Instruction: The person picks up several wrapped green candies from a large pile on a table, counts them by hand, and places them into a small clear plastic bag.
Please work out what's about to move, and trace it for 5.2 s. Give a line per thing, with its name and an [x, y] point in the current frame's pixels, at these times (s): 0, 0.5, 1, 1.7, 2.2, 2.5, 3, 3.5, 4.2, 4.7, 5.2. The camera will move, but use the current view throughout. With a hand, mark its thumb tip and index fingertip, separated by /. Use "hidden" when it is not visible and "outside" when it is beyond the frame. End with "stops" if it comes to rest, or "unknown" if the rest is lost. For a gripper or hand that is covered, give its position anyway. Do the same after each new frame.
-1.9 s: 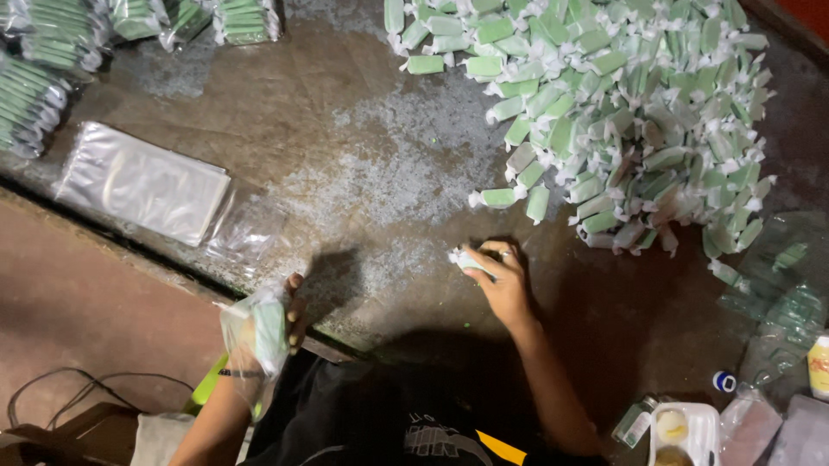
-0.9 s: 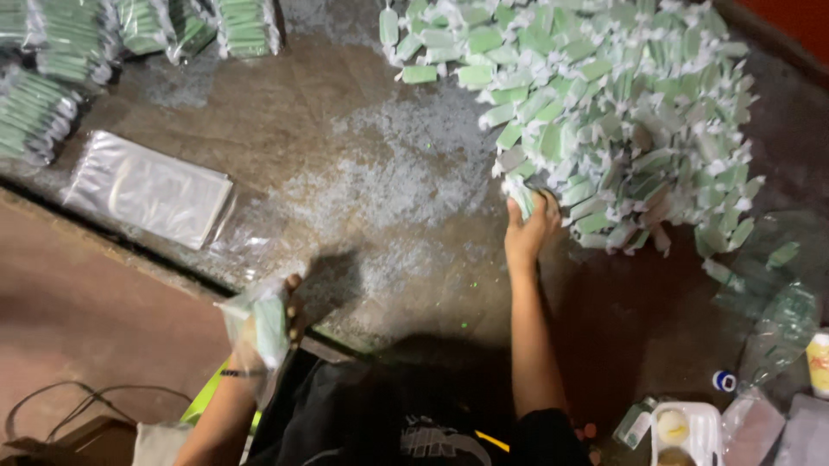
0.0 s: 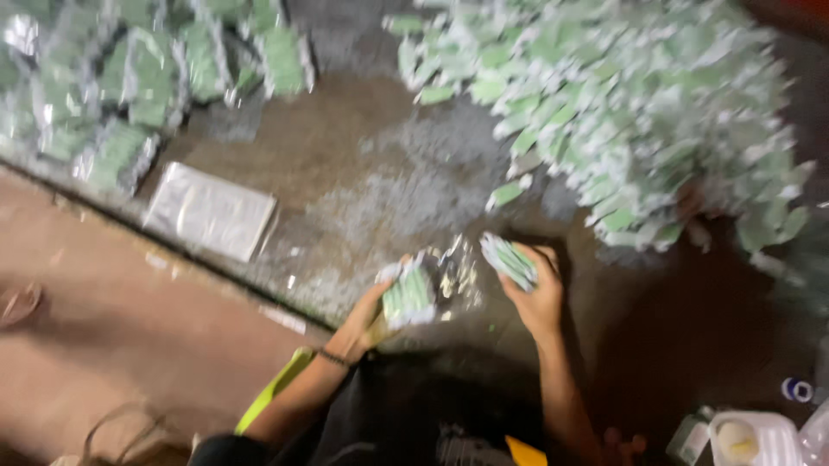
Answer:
clear plastic candy bag: [425, 287] [435, 312] [444, 304] [448, 309] [478, 315] [476, 306] [460, 298] [454, 290] [440, 316] [453, 307] [461, 325]
bunch of wrapped green candies: [509, 261] [498, 308] [600, 307] [492, 318] [512, 315] [508, 310] [490, 291] [476, 281] hidden hidden hidden
left hand: [394, 260]/[415, 268] [403, 292]/[429, 270] [401, 284]/[444, 262] [442, 277]/[460, 286] [450, 306]/[473, 288] [440, 295]/[450, 290] [432, 286]/[462, 279] [384, 279]/[457, 261] [467, 268]/[471, 267] [446, 260]/[454, 281] [471, 281]/[469, 286]
right hand: [500, 273]/[516, 243] [500, 324]/[491, 289] [601, 335]/[610, 289] [495, 344]/[485, 294] [532, 321]/[510, 274] [534, 305]/[507, 271] [508, 289]/[506, 244] [497, 289]/[491, 269] [467, 302]/[460, 291] [458, 308]/[483, 287] [487, 294]/[482, 299]

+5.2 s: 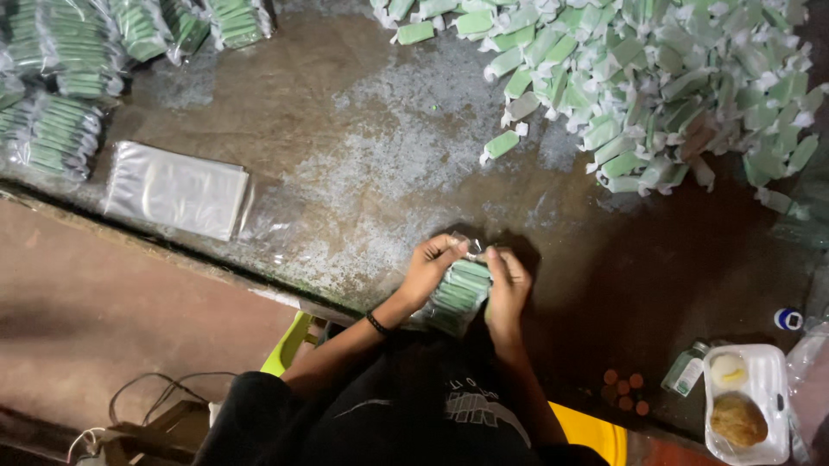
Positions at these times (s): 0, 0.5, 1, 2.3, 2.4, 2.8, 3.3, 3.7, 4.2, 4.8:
clear plastic candy bag: [460, 287] [463, 278] [482, 247] [263, 74] [242, 69] stops
clear plastic candy bag: [269, 217] [269, 217] [269, 217] [269, 217] [269, 217] [277, 221] [347, 213] [345, 214] [252, 213] [414, 248]
left hand: [468, 243]/[467, 248] [479, 251]/[473, 252] [455, 268]/[453, 261] [227, 119]/[226, 80] [234, 153]/[203, 134] [278, 228]/[267, 225] [346, 262]/[354, 256] [340, 237]/[333, 227] [249, 218]/[243, 220] [425, 261]/[417, 269]
right hand: [486, 254]/[481, 260] [483, 266]/[490, 259] [483, 281]/[499, 295] [517, 263]/[518, 263] [519, 262]/[519, 260] [513, 255]/[516, 253] [475, 273]/[482, 250] [491, 256]/[493, 247] [495, 266]/[495, 257] [500, 169]/[486, 135]

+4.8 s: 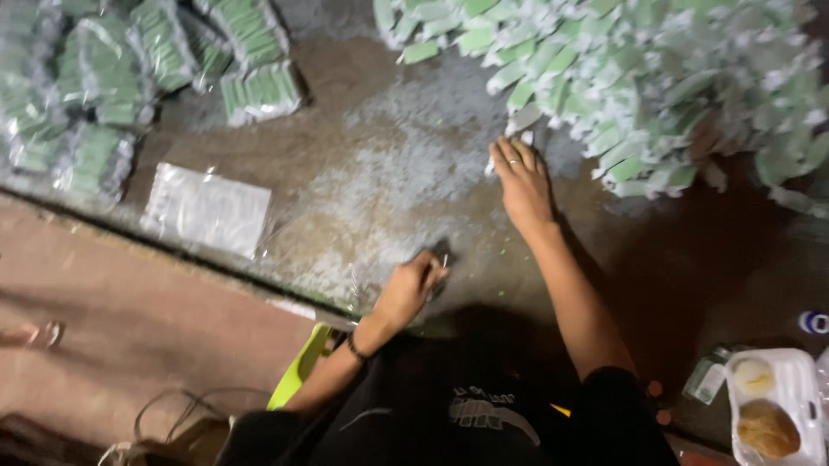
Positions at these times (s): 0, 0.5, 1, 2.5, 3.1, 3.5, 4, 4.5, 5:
clear plastic candy bag: [427, 256] [340, 258] [330, 249] [422, 175] [428, 155] [367, 103] [448, 175] [481, 175] [472, 183]
bunch of wrapped green candies: [500, 162] [521, 120] [522, 84] [459, 218] [464, 220] [469, 218] [490, 228] [471, 209] [473, 229]
left hand: [439, 269]/[431, 278] [338, 273]/[336, 276] [332, 271]/[333, 277] [446, 180]/[454, 170] [443, 185]/[449, 187] [403, 157]/[405, 152] [468, 244]/[490, 208] [488, 252]/[514, 210] [470, 232]/[490, 213]
right hand: [510, 177]/[494, 145] [528, 133]/[516, 124] [521, 101]/[519, 84] [451, 232]/[462, 207] [454, 230]/[472, 210] [456, 228]/[483, 209] [478, 236]/[496, 213] [484, 229]/[502, 212] [469, 239]/[482, 214]

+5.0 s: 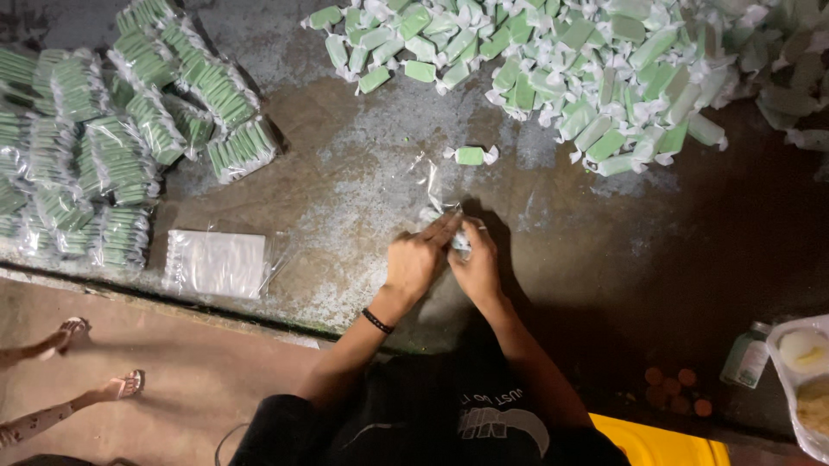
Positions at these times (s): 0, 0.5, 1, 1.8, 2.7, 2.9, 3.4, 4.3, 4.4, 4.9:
clear plastic candy bag: [437, 192] [456, 210] [439, 230] [451, 260] [451, 255] [460, 257] [396, 259] [312, 288] [313, 291] [316, 296]
bunch of wrapped green candies: [453, 236] [455, 216] [432, 241] [434, 265] [435, 254] [439, 257] hidden hidden hidden hidden
bunch of wrapped green candies: hidden hidden hidden hidden hidden hidden hidden [524, 270] [531, 275] [505, 271]
left hand: [445, 240]/[461, 218] [479, 284]/[476, 277] [449, 213]/[441, 214] [427, 235]/[436, 245] [458, 266]/[451, 262] [462, 273]/[453, 260] [387, 267]/[400, 271] [302, 297]/[320, 283] [303, 297]/[321, 281] [312, 302]/[326, 288]
right hand: [453, 246]/[458, 219] [449, 233]/[469, 210] [431, 253]/[441, 224] [433, 280]/[431, 240] [457, 256]/[456, 224] [456, 263]/[454, 238] [638, 119]/[649, 105] [555, 292]/[548, 260] [544, 300]/[550, 272] [515, 286]/[518, 273]

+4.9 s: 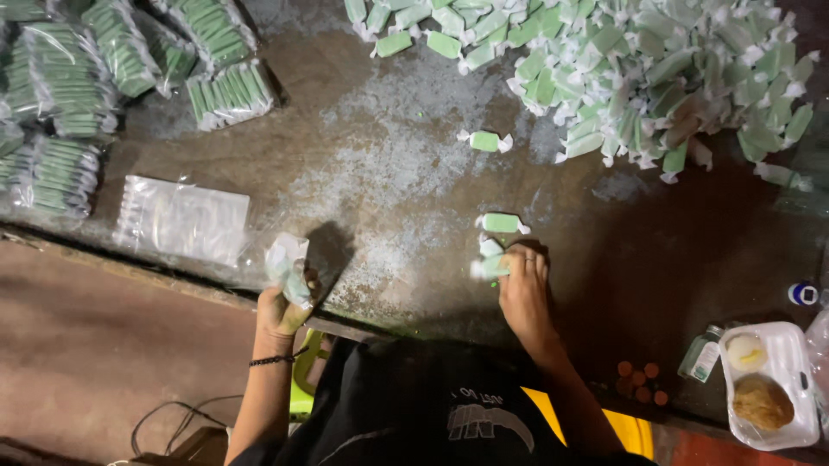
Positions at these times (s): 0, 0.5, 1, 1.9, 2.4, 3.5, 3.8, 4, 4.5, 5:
clear plastic candy bag: [289, 268] [297, 274] [294, 275] [294, 269] [366, 245] [441, 259] [440, 269] [445, 267] [447, 270] [280, 274]
bunch of wrapped green candies: [491, 261] [487, 268] [484, 257] [468, 135] [473, 177] [471, 260] [458, 275] [454, 270] hidden hidden
left hand: [285, 274]/[300, 261] [290, 274]/[304, 268] [285, 276]/[300, 271] [288, 284]/[299, 263] [346, 253]/[351, 243] [429, 256]/[424, 246] [439, 269]/[434, 255] [450, 267]/[443, 255] [409, 258]/[436, 262] [312, 257]/[326, 248]
right hand: [498, 277]/[505, 265] [484, 288]/[502, 283] [488, 266]/[489, 249] [474, 153]/[476, 128] [470, 187]/[481, 162] [468, 276]/[465, 246] [462, 294]/[450, 260] [473, 278]/[461, 245] [496, 259]/[487, 249] [527, 184]/[545, 161]

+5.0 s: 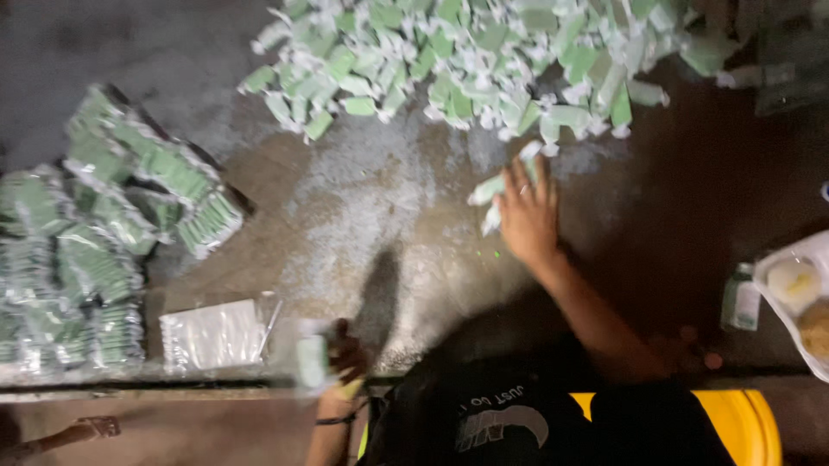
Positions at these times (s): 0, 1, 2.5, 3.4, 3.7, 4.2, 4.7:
clear plastic candy bag: [312, 357] [285, 394] [322, 372] [404, 373] [412, 366] [416, 356] [430, 360]
bunch of wrapped green candies: [497, 192] [501, 230] [483, 306] [483, 391] [482, 355] [540, 347] [490, 390]
left hand: [336, 331]/[343, 320] [268, 377]/[308, 361] [310, 351]/[331, 340] [365, 392]/[390, 309] [366, 385]/[396, 309] [358, 363]/[390, 304] [373, 365]/[406, 311]
right hand: [497, 195]/[505, 168] [498, 242]/[513, 228] [491, 326]/[487, 287] [502, 400]/[472, 375] [492, 365]/[477, 338] [556, 363]/[548, 320] [508, 399]/[482, 368]

